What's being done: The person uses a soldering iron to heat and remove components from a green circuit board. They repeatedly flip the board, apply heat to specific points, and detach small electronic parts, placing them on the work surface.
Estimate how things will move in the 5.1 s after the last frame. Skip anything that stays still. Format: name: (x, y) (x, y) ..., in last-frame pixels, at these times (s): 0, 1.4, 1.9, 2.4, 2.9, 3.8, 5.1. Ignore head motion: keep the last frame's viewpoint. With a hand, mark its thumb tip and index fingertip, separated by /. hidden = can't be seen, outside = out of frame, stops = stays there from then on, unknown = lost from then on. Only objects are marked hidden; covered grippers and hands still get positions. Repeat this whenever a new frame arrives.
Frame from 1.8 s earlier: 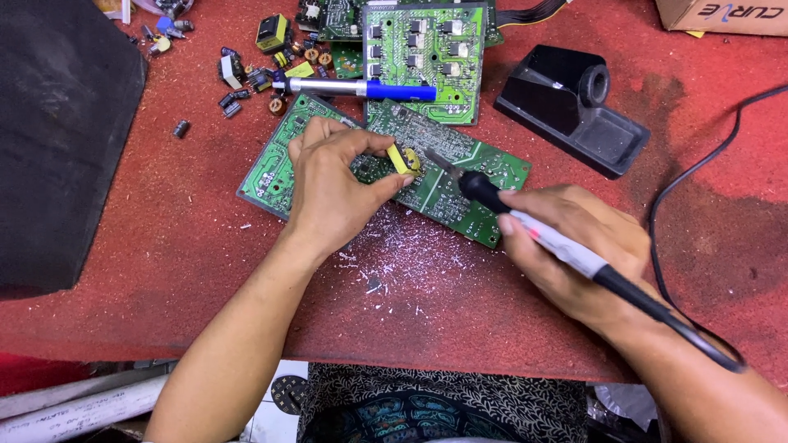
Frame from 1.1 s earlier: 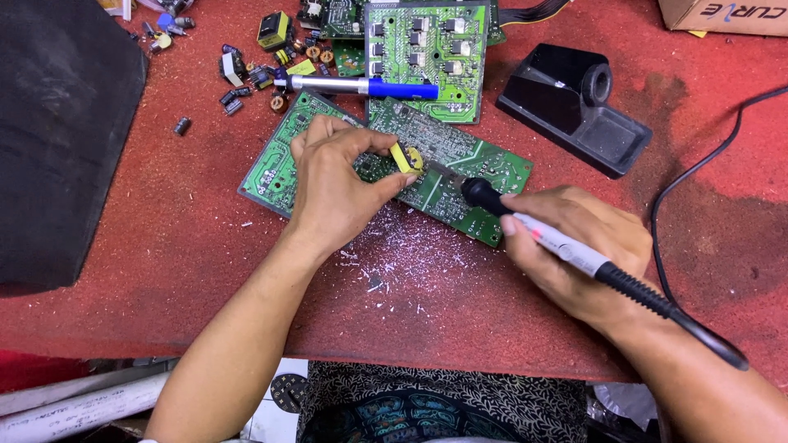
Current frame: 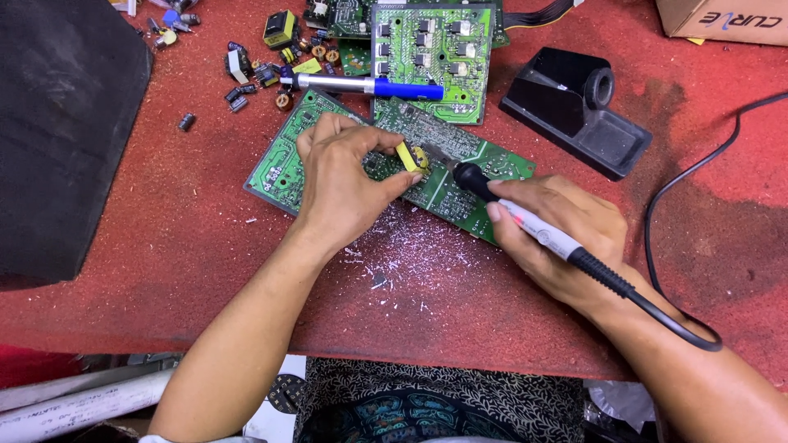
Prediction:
soldering iron: (529, 223) (529, 222) (537, 219) (558, 229) (554, 224) (541, 232) (611, 212)
small yellow transformer: (411, 158) (414, 159) (414, 157) (416, 158) (416, 158) (419, 162) (416, 140)
left hand: (417, 177)/(397, 140) (422, 180)/(400, 144) (422, 180)/(400, 142) (423, 179)/(402, 144) (425, 180)/(402, 145) (426, 184)/(405, 148) (425, 155)/(418, 125)
right hand: (492, 208)/(494, 191) (494, 209)/(495, 190) (497, 204)/(498, 187) (515, 215)/(516, 200) (517, 207)/(518, 193) (505, 217)/(505, 202) (578, 190)/(576, 177)

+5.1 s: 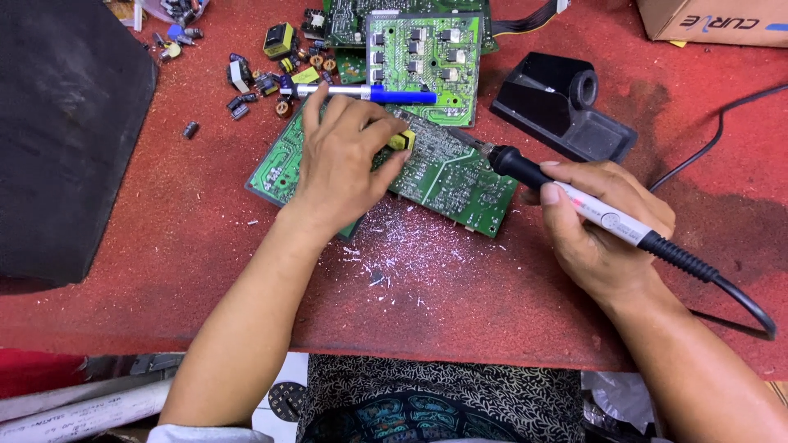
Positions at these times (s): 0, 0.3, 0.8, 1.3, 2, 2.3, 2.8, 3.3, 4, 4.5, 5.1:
soldering iron: (581, 203) (588, 205) (540, 211) (510, 212) (534, 222) (527, 221) (536, 224) (534, 231) (531, 229) (527, 230) (526, 223)
left hand: (411, 156)/(403, 127) (410, 152)/(405, 125) (416, 164)/(397, 127) (409, 160)/(379, 120) (410, 159)/(378, 115) (410, 160)/(378, 115) (413, 160)/(379, 114) (412, 160)/(380, 118) stops
right hand: (550, 183)/(549, 172) (558, 184)/(556, 176) (506, 202)/(510, 180) (482, 202)/(483, 186) (500, 207)/(498, 190) (496, 208)/(497, 193) (504, 212)/(503, 197) (503, 218)/(504, 203) (502, 216)/(502, 201) (500, 219)/(500, 204) (498, 210)/(499, 194)

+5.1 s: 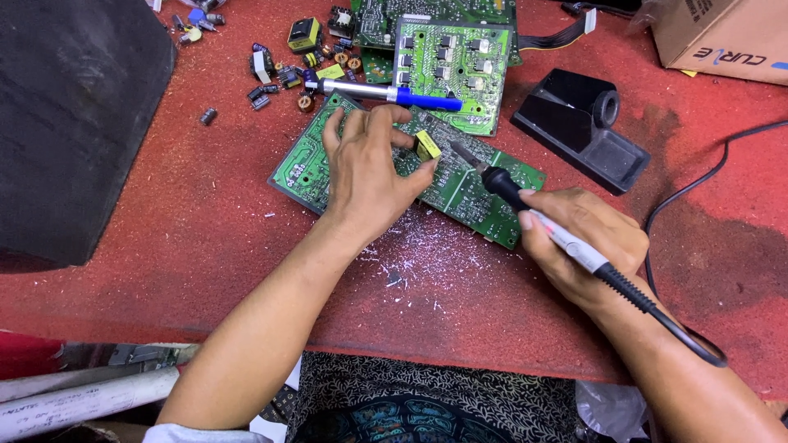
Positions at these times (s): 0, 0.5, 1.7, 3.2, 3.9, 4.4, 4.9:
soldering iron: (552, 229) (555, 228) (539, 231) (576, 215) (582, 216) (561, 231) (538, 242)
small yellow transformer: (426, 145) (427, 146) (425, 145) (436, 151) (416, 130) (425, 145) (410, 150)
left hand: (435, 163)/(409, 120) (436, 162)/(410, 120) (429, 164)/(408, 123) (426, 154)/(435, 134) (433, 144)/(403, 116) (426, 162)/(417, 92) (399, 169)/(395, 135)
right hand: (524, 214)/(526, 199) (528, 215)/(529, 200) (507, 220)/(505, 202) (549, 202)/(551, 183) (553, 202)/(557, 182) (528, 217)/(532, 197) (516, 234)/(514, 215)

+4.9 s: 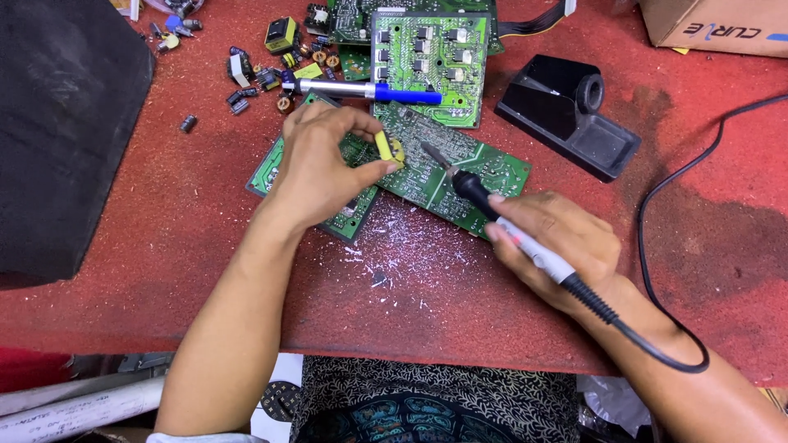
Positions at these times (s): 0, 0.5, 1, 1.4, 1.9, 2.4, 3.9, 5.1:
soldering iron: (517, 237) (502, 245) (509, 229) (501, 234) (499, 233) (533, 204) (556, 187) (549, 190)
left hand: (380, 169)/(373, 134) (393, 172)/(382, 137) (397, 169)/(383, 137) (396, 168)/(383, 136) (396, 169)/(383, 136) (397, 169)/(386, 138) (406, 172)/(393, 136) (404, 174)/(397, 137)
right hand: (495, 230)/(491, 211) (476, 235)/(474, 220) (484, 223)/(483, 205) (477, 222)/(473, 209) (473, 222)/(470, 206) (503, 195)/(505, 180) (528, 177)/(521, 163) (521, 178)/(516, 165)

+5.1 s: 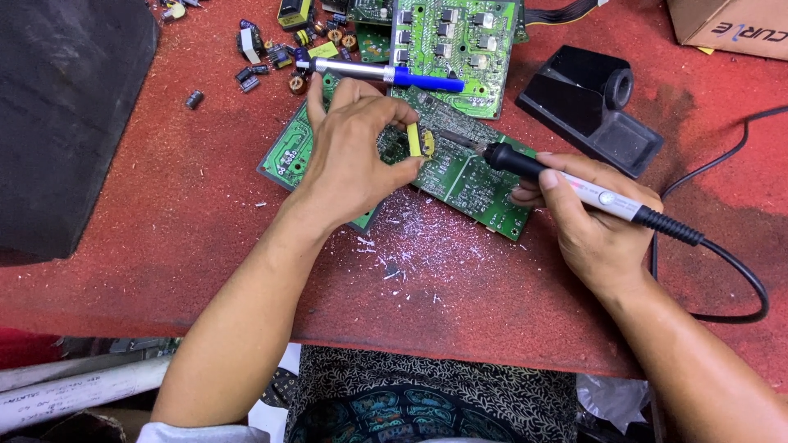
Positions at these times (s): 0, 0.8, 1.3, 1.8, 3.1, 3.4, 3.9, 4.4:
soldering iron: (574, 186) (591, 177) (563, 198) (574, 203) (592, 193) (580, 201) (546, 210) (550, 213)
small yellow transformer: (419, 140) (419, 142) (418, 142) (417, 141) (410, 131) (413, 119) (426, 127) (428, 129)
left hand: (420, 163)/(415, 123) (421, 164)/(414, 125) (425, 164)/(411, 128) (423, 160)/(406, 132) (427, 144)/(394, 122) (429, 140)/(407, 103) (435, 143)/(403, 89) (438, 145)/(410, 96)
right hand: (545, 172)/(539, 159) (564, 160)/(555, 147) (536, 181)/(532, 171) (550, 187)/(549, 173) (564, 170)/(565, 158) (555, 185)/(559, 167) (518, 200)/(520, 179) (525, 201)/(525, 183)

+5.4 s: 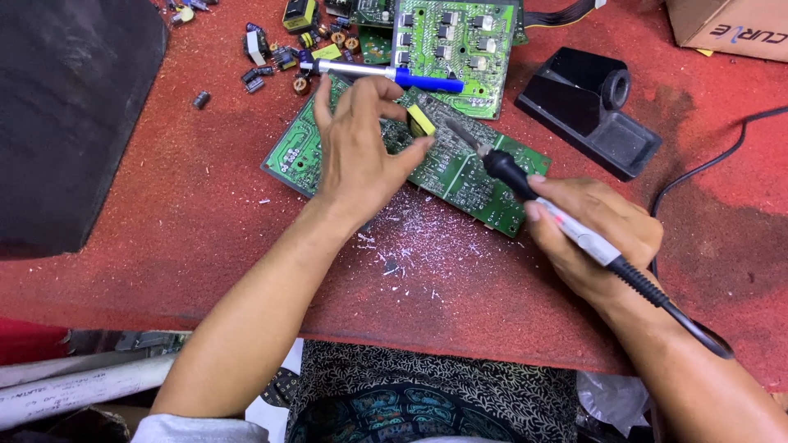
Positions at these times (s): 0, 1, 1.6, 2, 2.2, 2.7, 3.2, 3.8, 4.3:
soldering iron: (563, 219) (560, 223) (542, 219) (552, 229) (542, 219) (557, 215) (589, 208) (571, 215) (527, 222)
small yellow transformer: (420, 121) (411, 110) (420, 123) (403, 106) (425, 125) (409, 119) (421, 153) (415, 133) (425, 137)
left hand: (432, 136)/(397, 94) (426, 124)/(381, 84) (433, 140)/(396, 96) (416, 120)/(374, 80) (436, 142)/(404, 96) (430, 136)/(400, 104) (419, 171)/(402, 77) (420, 151)/(409, 116) (438, 157)/(414, 121)
right hand: (531, 205)/(535, 184) (531, 209)/(532, 189) (516, 208)/(517, 185) (521, 213)/(521, 192) (516, 210)/(517, 186) (531, 202)/(534, 182) (560, 188)/(566, 170) (543, 203)/(549, 180) (501, 215)/(502, 190)

